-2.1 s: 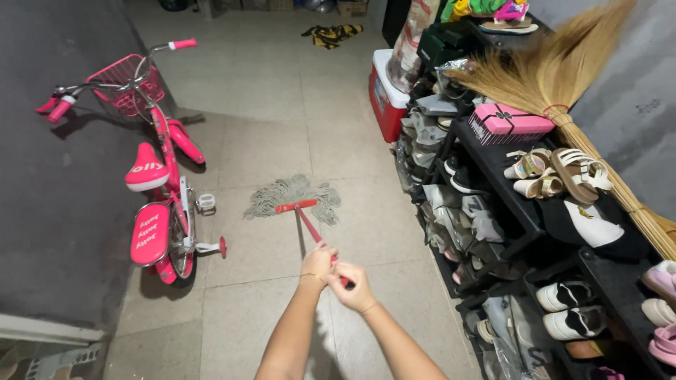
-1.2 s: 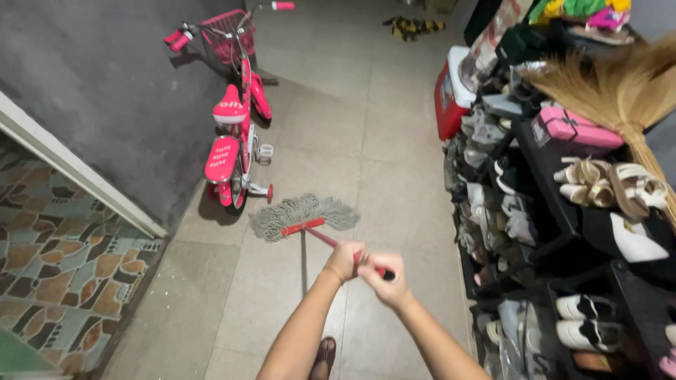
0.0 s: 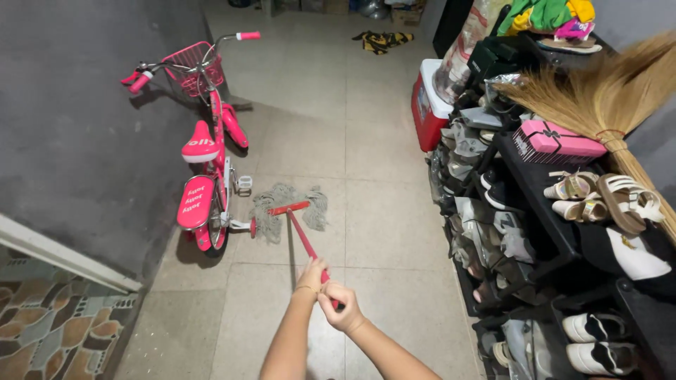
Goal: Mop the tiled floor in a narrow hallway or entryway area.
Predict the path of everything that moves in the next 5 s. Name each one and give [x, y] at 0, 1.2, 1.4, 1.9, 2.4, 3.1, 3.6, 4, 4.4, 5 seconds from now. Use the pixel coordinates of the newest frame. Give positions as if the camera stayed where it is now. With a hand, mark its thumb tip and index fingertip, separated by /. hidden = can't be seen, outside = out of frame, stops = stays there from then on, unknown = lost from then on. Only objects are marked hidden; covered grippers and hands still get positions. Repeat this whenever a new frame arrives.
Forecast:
string mop with red handle: [294, 220] [330, 196] [343, 192] [314, 167] [284, 139] [282, 132] [279, 138] [314, 155] [323, 162] [284, 133]
left hand: [330, 279]/[325, 272] [375, 217]/[368, 216] [388, 205]/[381, 206] [370, 193]/[364, 190] [341, 169]/[334, 168] [333, 159]/[329, 157] [332, 172]/[327, 170] [362, 181]/[356, 180] [367, 196]/[361, 195] [316, 179]/[315, 171]
right hand: [321, 295]/[326, 301] [385, 212]/[394, 214] [401, 200]/[411, 206] [386, 182]/[394, 186] [349, 154]/[357, 159] [345, 137]/[353, 143] [343, 155]/[349, 159] [374, 165]/[381, 173] [380, 180]/[386, 188] [322, 161]/[327, 166]

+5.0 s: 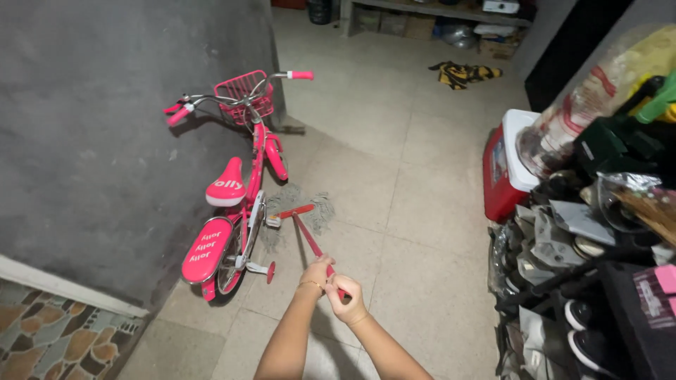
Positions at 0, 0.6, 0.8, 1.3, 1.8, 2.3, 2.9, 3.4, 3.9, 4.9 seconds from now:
string mop with red handle: [300, 223] [331, 289] [350, 362] outside [403, 329] [396, 311] [406, 300] outside outside outside
left hand: [331, 274]/[333, 263] [381, 341]/[376, 334] outside outside outside [410, 378]/[405, 370] [397, 376]/[408, 360] outside outside outside
right hand: [329, 284]/[334, 293] [383, 366]/outside outside outside outside outside outside outside outside outside

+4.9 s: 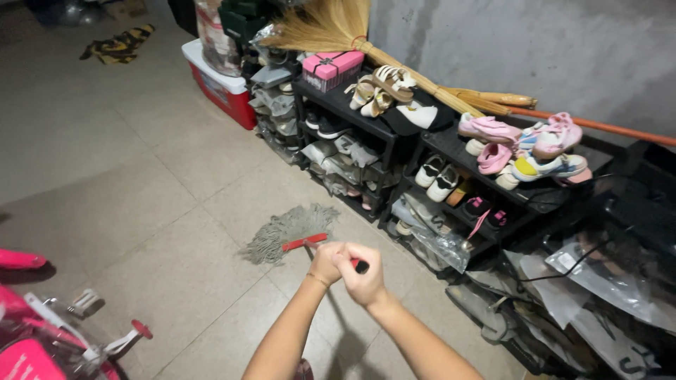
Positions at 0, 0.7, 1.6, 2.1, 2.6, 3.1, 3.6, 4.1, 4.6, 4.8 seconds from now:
string mop with red handle: [308, 244] [301, 184] [336, 247] [340, 228] [328, 181] [333, 186] [374, 245] [340, 215] [278, 147] [275, 146]
left hand: [356, 258]/[347, 256] [330, 237]/[327, 225] [388, 261]/[377, 263] [377, 251]/[372, 255] [360, 223]/[355, 219] [373, 224]/[366, 221] [433, 252]/[422, 254] [392, 235]/[384, 237] [322, 196]/[316, 187] [315, 198]/[311, 186]
right hand: [336, 259]/[345, 269] [321, 236]/[327, 243] [384, 266]/[393, 281] [378, 260]/[386, 271] [362, 218]/[367, 225] [379, 218]/[385, 224] [475, 250]/[487, 262] [411, 238]/[419, 247] [328, 185]/[335, 191] [321, 188]/[328, 193]

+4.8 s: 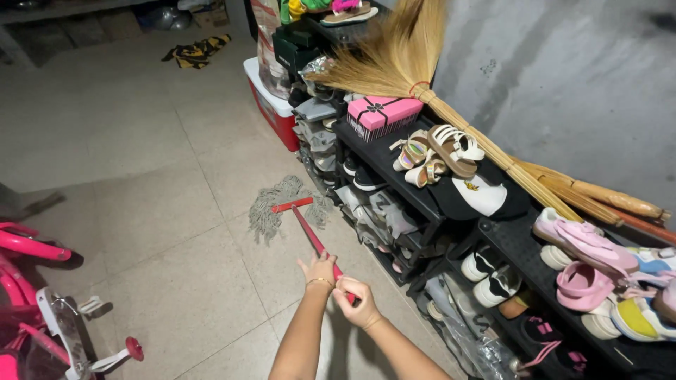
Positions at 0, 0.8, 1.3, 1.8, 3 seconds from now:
string mop with red handle: [299, 216] [321, 283] [292, 191] [294, 208] [291, 282]
left hand: [336, 274]/[334, 257] [378, 333]/[370, 334] [327, 261]/[321, 238] [329, 267]/[327, 256] [347, 321]/[340, 320]
right hand: [336, 290]/[344, 298] [380, 373]/outside [317, 260]/[322, 266] [318, 277]/[323, 283] [336, 355]/[344, 366]

